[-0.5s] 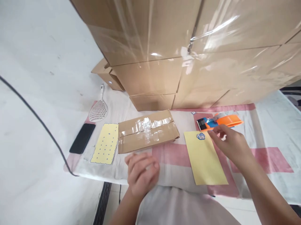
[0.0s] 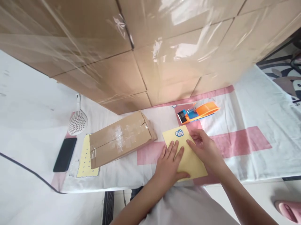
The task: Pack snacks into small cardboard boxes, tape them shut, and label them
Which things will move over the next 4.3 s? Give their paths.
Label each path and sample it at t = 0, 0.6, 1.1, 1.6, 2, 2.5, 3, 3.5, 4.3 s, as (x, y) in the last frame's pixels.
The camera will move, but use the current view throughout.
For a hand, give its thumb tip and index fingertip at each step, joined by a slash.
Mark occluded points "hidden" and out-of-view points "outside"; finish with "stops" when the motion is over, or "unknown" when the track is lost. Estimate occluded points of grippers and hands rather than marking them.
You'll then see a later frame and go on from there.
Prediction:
plain yellow sticker backing sheet: (185, 154) (187, 166) (189, 171) (186, 151) (188, 142) (192, 145) (199, 142) stops
small blue and white sticker: (180, 133) (180, 139) (177, 147) (176, 140) (174, 140) (182, 144) (189, 135) (172, 145) (173, 146)
left hand: (191, 177)/(184, 148) (174, 160)/(166, 146) (176, 156)/(170, 142) (175, 142)/(174, 148) (175, 144)/(175, 154) (175, 148)/(178, 156) (183, 143)/(176, 132) (172, 147)/(169, 142) (170, 148)/(170, 148)
right hand: (188, 140)/(190, 134) (185, 144)/(187, 133) (181, 142)/(179, 144) (180, 144)/(181, 142) (180, 145)/(179, 144) (190, 141)/(189, 143) (196, 137)/(192, 138) (178, 151)/(177, 145) (177, 147)/(174, 146)

